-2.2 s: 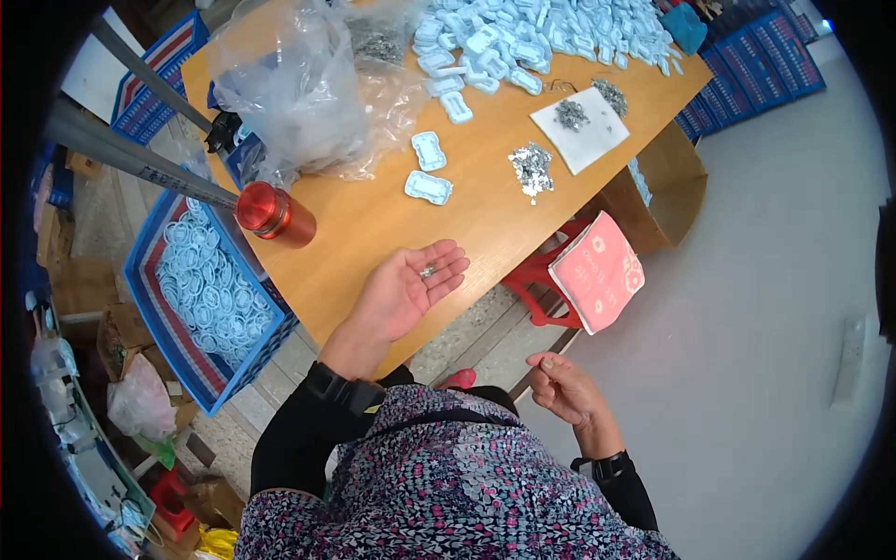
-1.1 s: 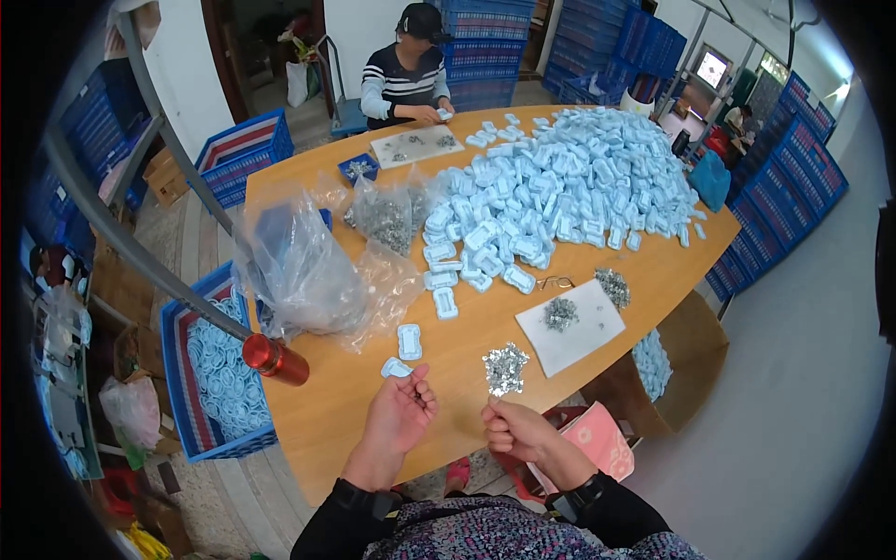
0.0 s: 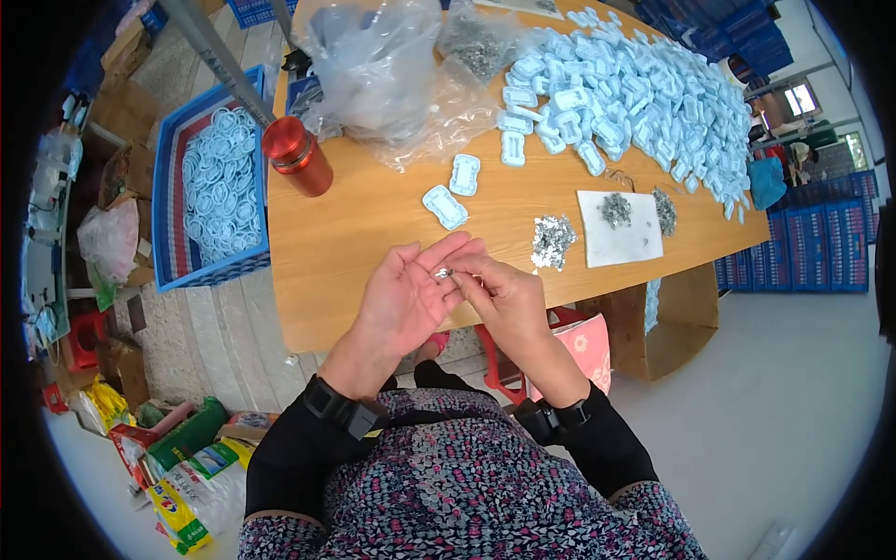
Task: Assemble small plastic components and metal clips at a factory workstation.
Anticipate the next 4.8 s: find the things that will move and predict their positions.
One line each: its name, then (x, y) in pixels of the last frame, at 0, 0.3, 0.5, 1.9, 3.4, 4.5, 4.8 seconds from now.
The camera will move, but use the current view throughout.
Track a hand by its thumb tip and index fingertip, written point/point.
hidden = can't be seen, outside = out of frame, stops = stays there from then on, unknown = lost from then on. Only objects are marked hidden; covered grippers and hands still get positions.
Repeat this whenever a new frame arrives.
handful of small metal clips: (441, 274) (403, 281) (385, 280) (400, 289) (377, 297) (440, 203) (450, 207)
left hand: (417, 247)/(468, 238) (378, 253)/(431, 245) (358, 252)/(410, 244) (378, 270)/(418, 266) (377, 275)/(395, 269) (427, 189)/(449, 181) (437, 194)/(457, 186)
right hand: (464, 278)/(461, 260) (422, 283)/(422, 275) (392, 289)/(390, 278) (419, 279)/(412, 289) (385, 288)/(366, 285) (515, 317)/(498, 331) (546, 274)/(531, 285)

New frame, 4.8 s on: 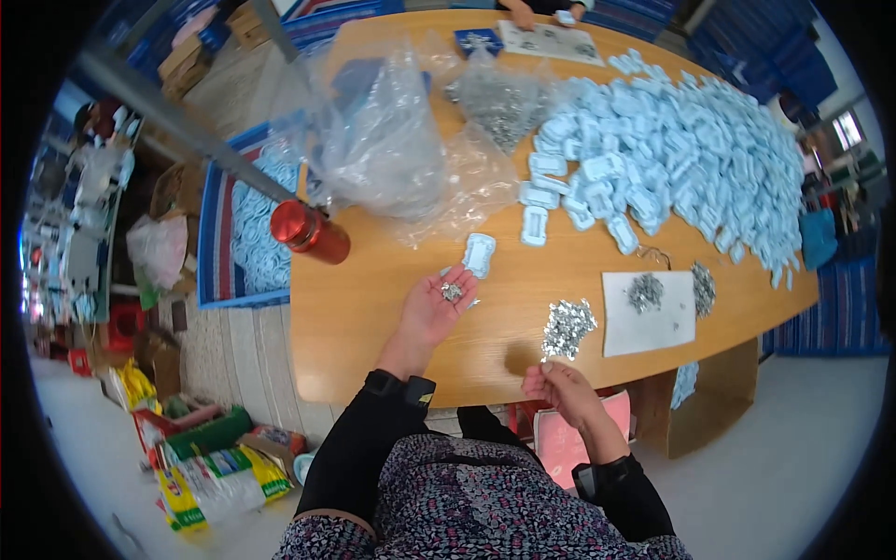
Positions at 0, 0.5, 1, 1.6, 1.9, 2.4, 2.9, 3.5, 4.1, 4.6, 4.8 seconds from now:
handful of small metal clips: (451, 291) (420, 313) (401, 311) (390, 325) (395, 321) (417, 303) (407, 314) (395, 326) (418, 303) (427, 303) (444, 251)
large clear plastic bag: (378, 137) (378, 137) (378, 137) (378, 137) (365, 140) (356, 134) (393, 118) (361, 138) (362, 142) (343, 140) (339, 137)
small clear plastic bag: (473, 182) (473, 182) (473, 182) (470, 178) (465, 172) (471, 169) (471, 169) (471, 169) (469, 186) (448, 176) (444, 160)
left hand: (439, 277)/(461, 270) (402, 300)/(422, 292) (388, 296)/(409, 290) (384, 306)/(403, 307) (388, 303)/(408, 304) (410, 282)/(431, 285) unknown
right hand: (544, 367)/(529, 374) (470, 251)/(469, 246) (455, 259)/(457, 253) (469, 204)/(475, 184) (460, 202)/(462, 182) (392, 210)/(425, 140) (425, 127)/(425, 113) (379, 129)/(383, 127) (458, 178)/(476, 160) (444, 145)/(441, 134) (478, 163)/(470, 152)

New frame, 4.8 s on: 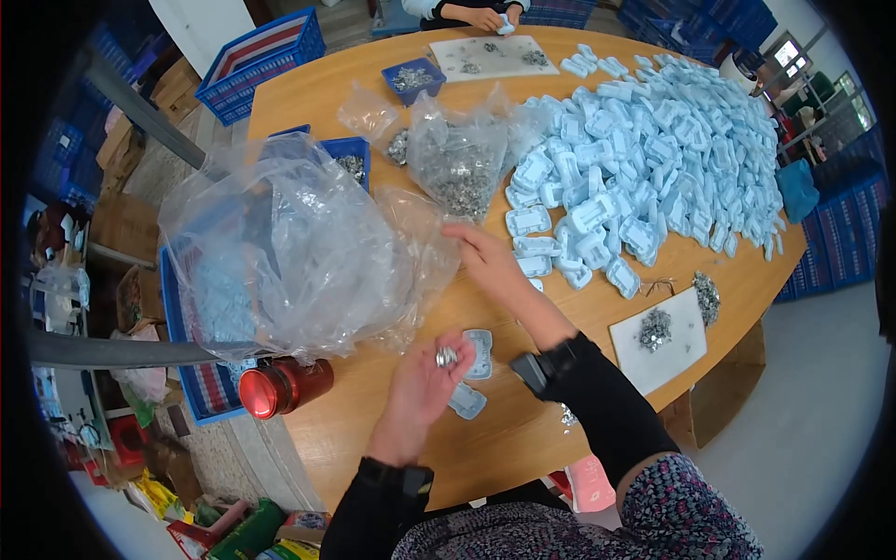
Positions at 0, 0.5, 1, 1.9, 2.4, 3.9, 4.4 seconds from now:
handful of small metal clips: (447, 358) hidden hidden hidden (419, 204) hidden hidden
large clear plastic bag: (287, 252) (280, 248) (310, 255) stops
small clear plastic bag: (420, 252) (426, 236) (423, 234) (419, 226) (418, 223) (439, 248) (439, 248)
light blue plastic shell: (466, 400) (466, 400) (466, 400) (466, 400) (466, 400) (447, 371) (477, 345)
light blue plastic shell: (477, 354) (477, 354) (477, 354) (477, 354) (477, 354) (477, 354) (507, 340)
left hand: (431, 341)/(454, 334) (391, 209)/(400, 203) (433, 216)/(422, 213) (442, 224)/(416, 211) (449, 233)/(432, 213) (466, 386)/(455, 360) (486, 355)/(484, 338)
right hand: (461, 246)/(447, 232) (547, 363)/(538, 354) (554, 389)/(544, 381) (558, 394)/(547, 385) (554, 401)/(543, 392) (598, 461)/(592, 453) (601, 459)/(598, 451)

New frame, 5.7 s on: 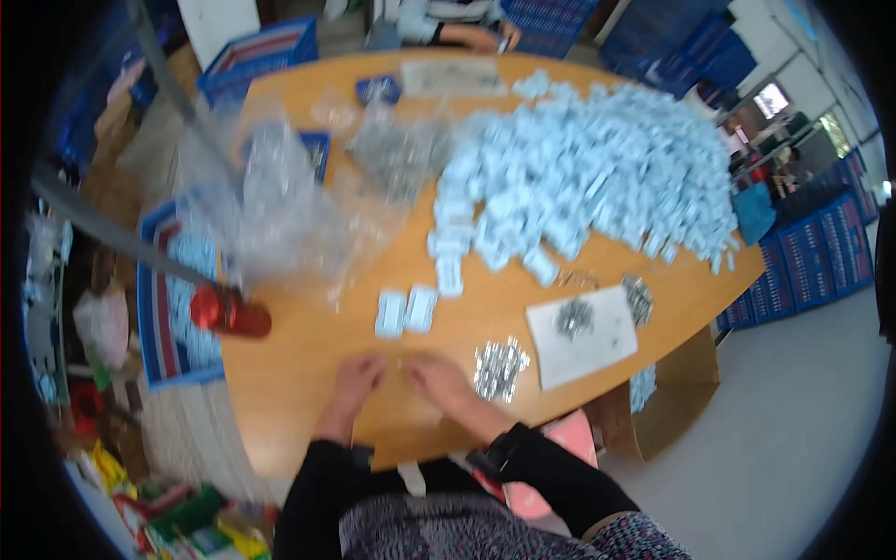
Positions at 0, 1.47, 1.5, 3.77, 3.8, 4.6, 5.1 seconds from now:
single small metal clip: (399, 364) (399, 364) (399, 364) (403, 397) (403, 398) hidden hidden
left hand: (381, 358)/(381, 373) (366, 377)/(372, 372) (367, 378)/(373, 373) (417, 448)/(428, 454) (420, 456)/(431, 464) (403, 451)/(423, 449) (400, 442)/(417, 441)
right hand: (411, 377)/(410, 366) (404, 363)/(405, 354) (405, 363)/(407, 354) (410, 396)/(400, 385) (410, 397)/(400, 386) (424, 481)/(402, 471) (426, 470)/(403, 460)

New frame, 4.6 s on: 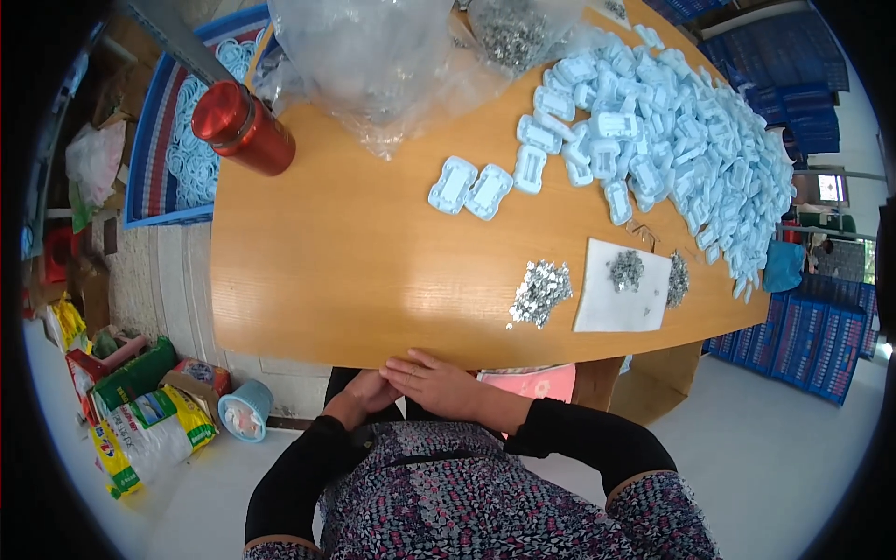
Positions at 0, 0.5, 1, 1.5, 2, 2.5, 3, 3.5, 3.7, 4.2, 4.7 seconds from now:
left hand: (396, 352)/(416, 354) (407, 344)/(425, 346) (453, 54)/(459, 55) (461, 239)/(463, 241) (499, 333)/(496, 275) (476, 321)/(458, 259) unknown
right hand: (414, 395)/(392, 376) (433, 387)/(412, 369) (520, 333)/(519, 315) (514, 381)/(513, 368) (553, 355)/(563, 337) (575, 353)/(585, 334) unknown

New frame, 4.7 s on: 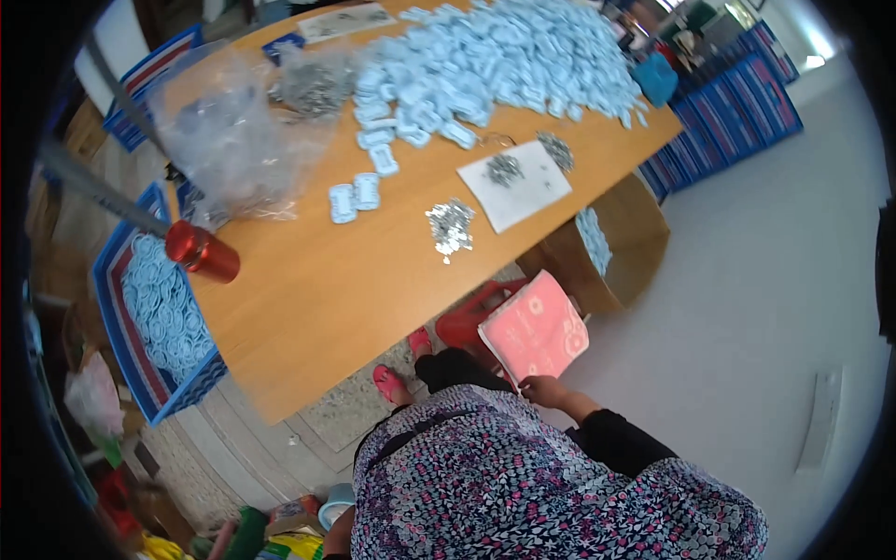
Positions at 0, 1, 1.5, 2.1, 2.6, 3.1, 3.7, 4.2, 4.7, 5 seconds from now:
left hand: (371, 504)/(370, 493) (331, 376)/(302, 360) (332, 381)/(304, 367) (337, 492)/(334, 491) (337, 519)/(340, 518) (346, 517)/(350, 514) (375, 474)/(378, 472) (358, 469)/(365, 468) (300, 463)/(305, 462) (276, 461)/(281, 461)
right hand: (521, 395)/(522, 391) (537, 374)/(534, 371) (535, 376)/(532, 375) (492, 395)/(493, 392) (434, 405)/(437, 399) (445, 405)/(446, 397) (498, 395)/(496, 390) (489, 374)/(485, 369) (400, 436)/(396, 426) (344, 464)/(340, 455)

